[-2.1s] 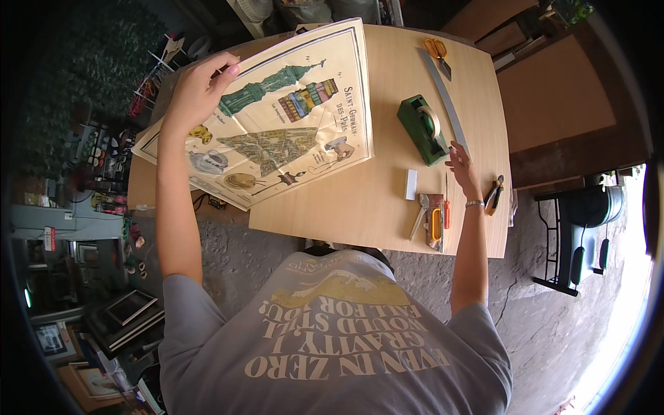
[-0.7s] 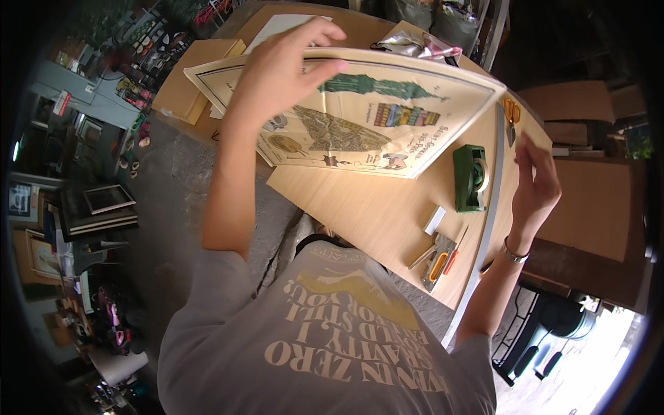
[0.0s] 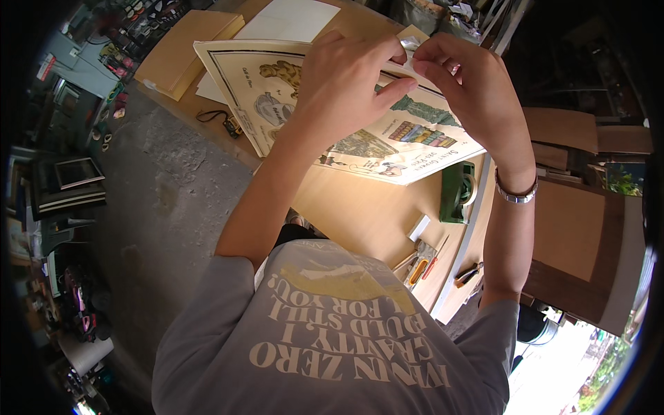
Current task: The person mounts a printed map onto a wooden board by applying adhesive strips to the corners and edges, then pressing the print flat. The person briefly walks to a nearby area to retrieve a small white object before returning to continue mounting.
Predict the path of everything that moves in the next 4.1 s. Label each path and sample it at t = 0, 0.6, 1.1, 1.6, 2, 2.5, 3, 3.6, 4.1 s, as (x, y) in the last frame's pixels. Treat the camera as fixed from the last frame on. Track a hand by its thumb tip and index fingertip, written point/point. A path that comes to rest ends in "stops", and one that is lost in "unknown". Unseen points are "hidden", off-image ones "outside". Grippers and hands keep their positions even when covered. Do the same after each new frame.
illustrated map print on board: (340, 116) (337, 114) (335, 114) (337, 113) (338, 112) (346, 119) (354, 121) stops
left hand: (410, 83)/(395, 62) (409, 81)/(396, 64) (412, 83)/(396, 65) (415, 78)/(396, 58) (413, 78)/(404, 41) (414, 58)/(407, 51) (418, 53)/(405, 51) (402, 46)/(394, 41) (406, 50)/(394, 45)
right hand: (423, 62)/(423, 56) (427, 68)/(425, 58) (421, 67)/(423, 59) (422, 67)/(439, 54) (413, 69)/(430, 56) (435, 60)/(435, 67) (419, 63)/(429, 62) (428, 54)/(433, 62) (421, 59)/(423, 75)

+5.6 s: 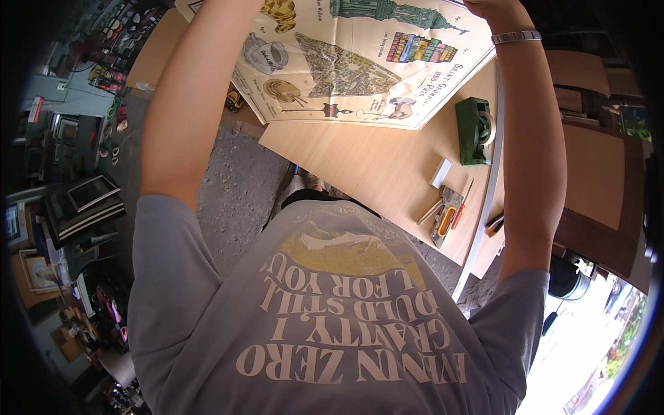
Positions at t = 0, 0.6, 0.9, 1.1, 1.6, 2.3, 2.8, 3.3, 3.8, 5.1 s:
illustrated map print on board: (338, 47) (338, 46) (339, 45) (339, 44) (339, 46) (340, 45) (341, 44) (354, 48) (371, 55) (349, 38)
right hand: outside outside outside outside outside outside (540, 47)/(533, 39) (484, 155)/(478, 154) (484, 168)/(485, 166) outside

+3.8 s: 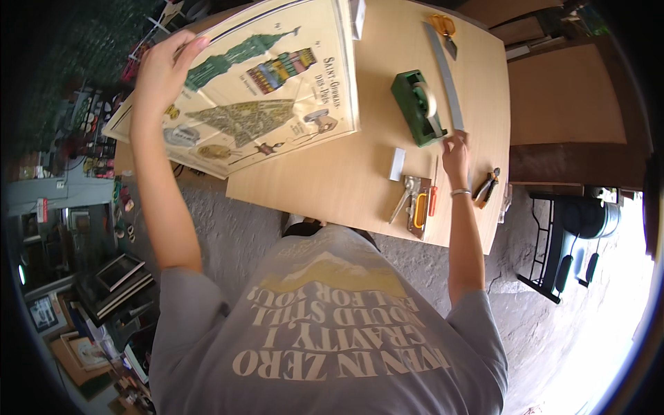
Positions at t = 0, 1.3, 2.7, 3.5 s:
illustrated map print on board: (247, 99) (209, 104) stops
left hand: (207, 39)/(197, 46) (235, 30)/(214, 27) (235, 30)/(214, 27) (241, 30)/(210, 17)
right hand: (450, 140)/(450, 137) (226, 13)/(231, 8) (227, 18)/(237, 9) (225, 20)/(240, 6)

